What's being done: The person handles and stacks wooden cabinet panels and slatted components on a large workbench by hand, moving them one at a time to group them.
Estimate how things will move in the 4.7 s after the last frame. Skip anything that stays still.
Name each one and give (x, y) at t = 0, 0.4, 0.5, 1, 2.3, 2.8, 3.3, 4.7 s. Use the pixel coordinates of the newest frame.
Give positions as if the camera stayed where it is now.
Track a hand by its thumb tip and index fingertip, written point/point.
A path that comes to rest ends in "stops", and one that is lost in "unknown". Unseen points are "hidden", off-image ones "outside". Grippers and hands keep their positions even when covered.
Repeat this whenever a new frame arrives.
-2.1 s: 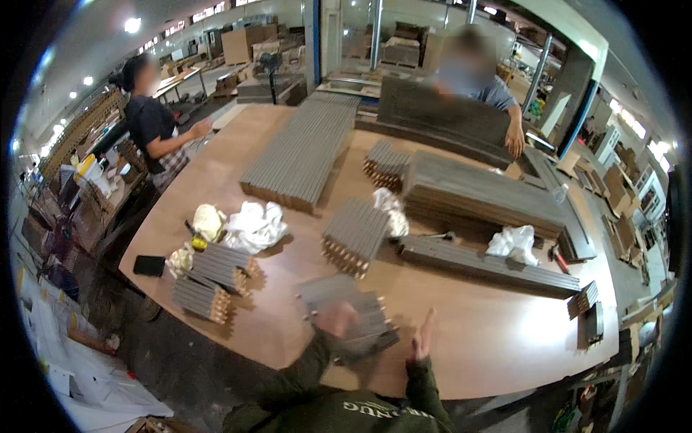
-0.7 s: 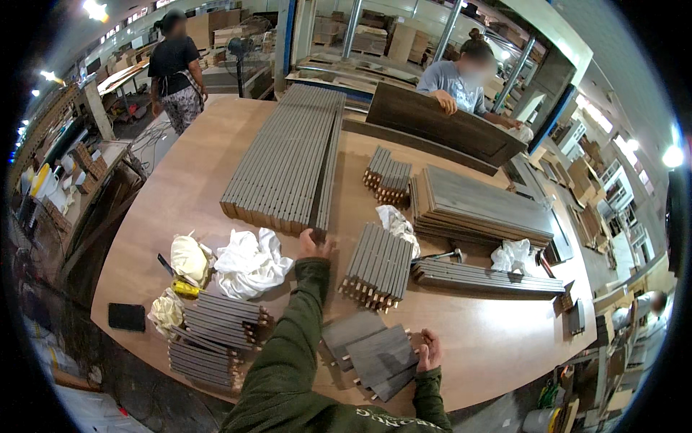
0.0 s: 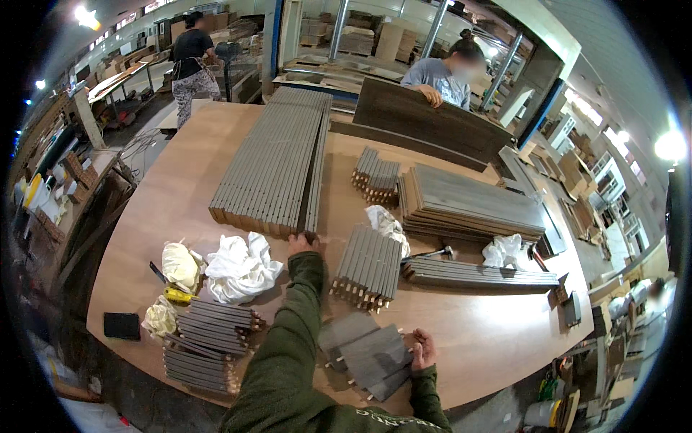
thin bundle of long gray slats: (317, 168) (322, 181) (315, 196) (444, 274) (495, 349) (472, 327) (484, 287) (491, 288)
left hand: (317, 241)/(305, 236) (308, 265)/(298, 265) (305, 282)/(292, 286) (377, 363)/(346, 311) (374, 357)/(372, 328) (371, 354)/(372, 329) (403, 307)/(409, 293) (286, 221)/(255, 215)
right hand: (418, 344)/(419, 330) (425, 333)/(434, 318) (406, 326)/(427, 303) (450, 313)/(482, 267) (507, 351)/(499, 335) (481, 314)/(475, 327) (452, 283)/(472, 295) (430, 317)/(446, 304)

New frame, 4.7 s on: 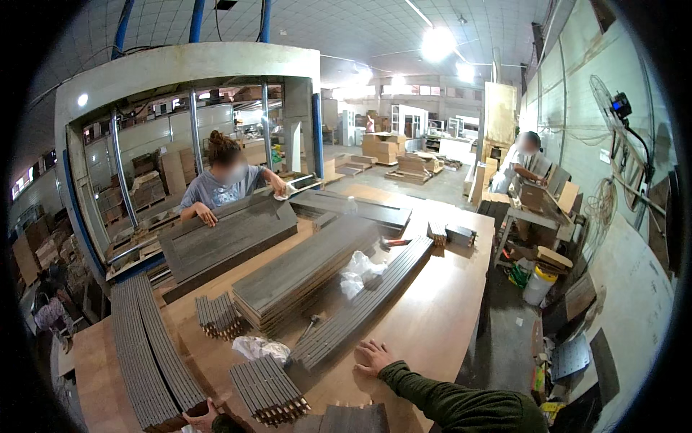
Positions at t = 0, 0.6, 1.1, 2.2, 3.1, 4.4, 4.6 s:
wide bundle of long gray slats: (164, 352) (163, 345) (170, 347) (187, 365) (221, 407) (417, 394) (451, 365)
left hand: (199, 400)/(177, 412) (201, 392)/(169, 390) (212, 398)/(182, 392) (246, 426)/(209, 424) outside outside outside

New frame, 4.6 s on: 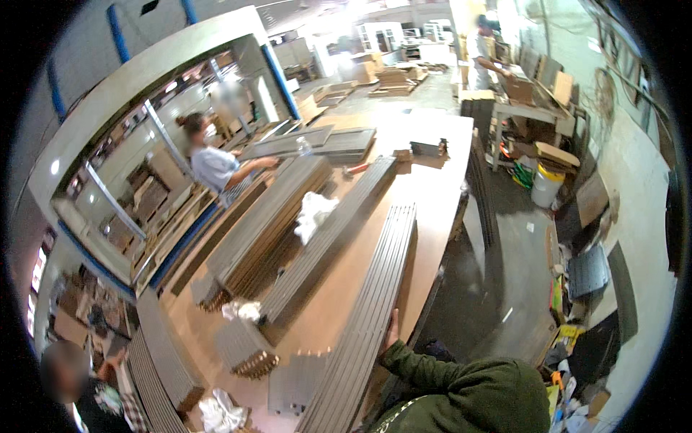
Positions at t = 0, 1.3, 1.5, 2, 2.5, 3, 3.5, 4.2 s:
wide bundle of long gray slats: (368, 319) (346, 244) (346, 245) (347, 252) (342, 252) (342, 252) (348, 257) (347, 261)
left hand: outside/(297, 432) (305, 351)/(273, 320) (302, 347)/(271, 318) (299, 336)/(271, 349) (283, 340)/(273, 352) (286, 342)/(290, 345) (290, 340)/(287, 339) (294, 336)/(284, 333)
right hand: (396, 308)/(372, 308) (371, 245)/(354, 218) (373, 243)/(354, 217) (372, 241)/(354, 215) (387, 214)/(389, 193) (393, 224)/(392, 207) (395, 225)/(395, 209) (398, 220)/(399, 206)

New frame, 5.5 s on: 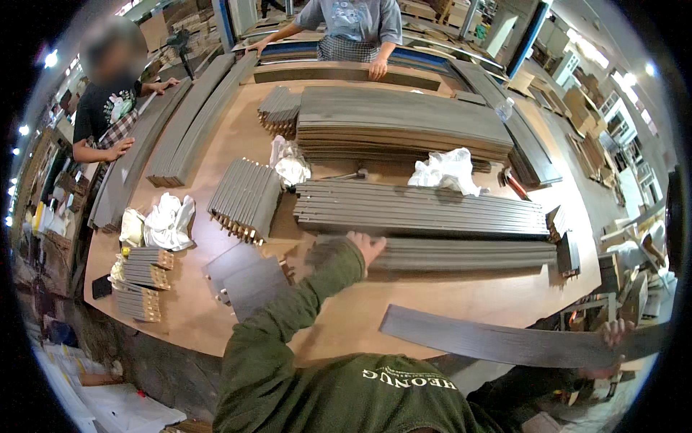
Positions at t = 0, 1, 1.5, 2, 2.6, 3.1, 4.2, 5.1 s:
wide bundle of long gray slats: (438, 253) (434, 235) (436, 234) (457, 230) stops
long gray wooden slat: (530, 345) (425, 281) (427, 244) (422, 239) (422, 239) hidden hidden hidden
grooved gray wooden stile: hidden (412, 283) (421, 250) (434, 253) (470, 253) (460, 265) (536, 265) (532, 261)
small gray rail with dowels: hidden hidden hidden hidden (559, 253) (558, 256) (546, 241) (541, 249)
left hand: (361, 274)/(381, 238) (352, 274)/(359, 265) (330, 259)/(324, 231) (374, 286)/(374, 258) (477, 282)/(489, 263) (483, 274)/(492, 261) (558, 253)/(552, 238) (549, 260)/(547, 248)
right hand: (617, 360)/(631, 323) (500, 291)/(497, 284) (462, 263)/(474, 258) (466, 261)/(480, 257) (524, 257)/(539, 249) (556, 270)/(565, 270) (549, 273)/(551, 264) (533, 270)/(540, 256)

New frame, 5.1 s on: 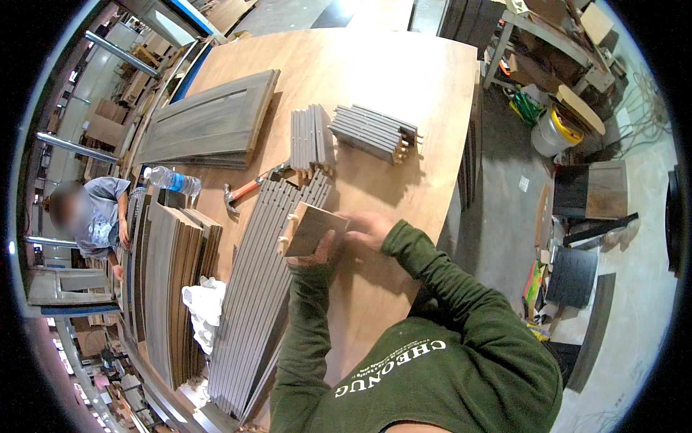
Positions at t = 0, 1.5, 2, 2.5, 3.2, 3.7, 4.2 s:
small gray rail with dowels: (315, 232) (319, 240) (300, 245) (305, 236) (335, 212) (374, 168) (358, 178)
flat gray cabinet panel: (161, 287) (161, 287) (161, 287) (161, 287) (161, 287) (175, 274) (159, 276)
left hand: (332, 234)/(317, 221) (335, 242)/(318, 229) (319, 235)/(311, 224) (331, 231)/(321, 221) (190, 294)/(168, 290) (200, 296)/(181, 287) (151, 301)/(153, 304)
right hand: (349, 237)/(336, 213) (346, 226)/(331, 198) (308, 228)/(289, 226) (318, 227)/(305, 227) (330, 226)/(334, 184) (363, 198)/(390, 146) (349, 203)/(360, 154)

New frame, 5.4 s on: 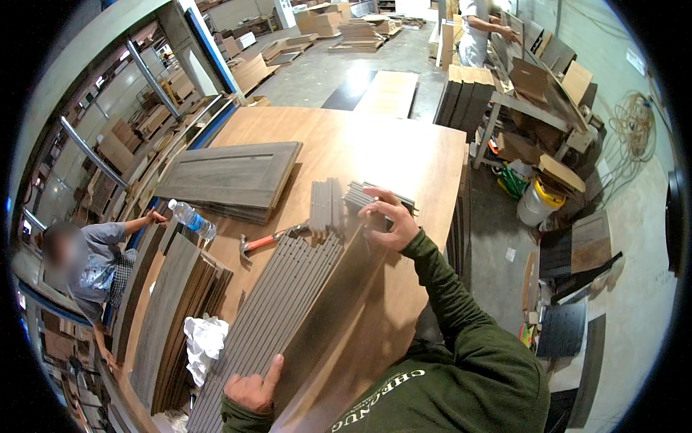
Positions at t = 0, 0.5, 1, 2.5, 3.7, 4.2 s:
small gray rail with dowels: (376, 220) (374, 217) (370, 226) (369, 264) stops
flat gray cabinet panel: (324, 314) (322, 306) (323, 313) (262, 395) (256, 399) (264, 402)
left hand: (265, 381)/(279, 359) (277, 365)/(265, 377) (281, 361)/(272, 375) outside outside outside
right hand: (368, 234)/(364, 215) (359, 222)/(362, 216) (356, 223)/(360, 222) (250, 416)/(240, 396) (246, 414)/(242, 402) (257, 421)/(252, 409)

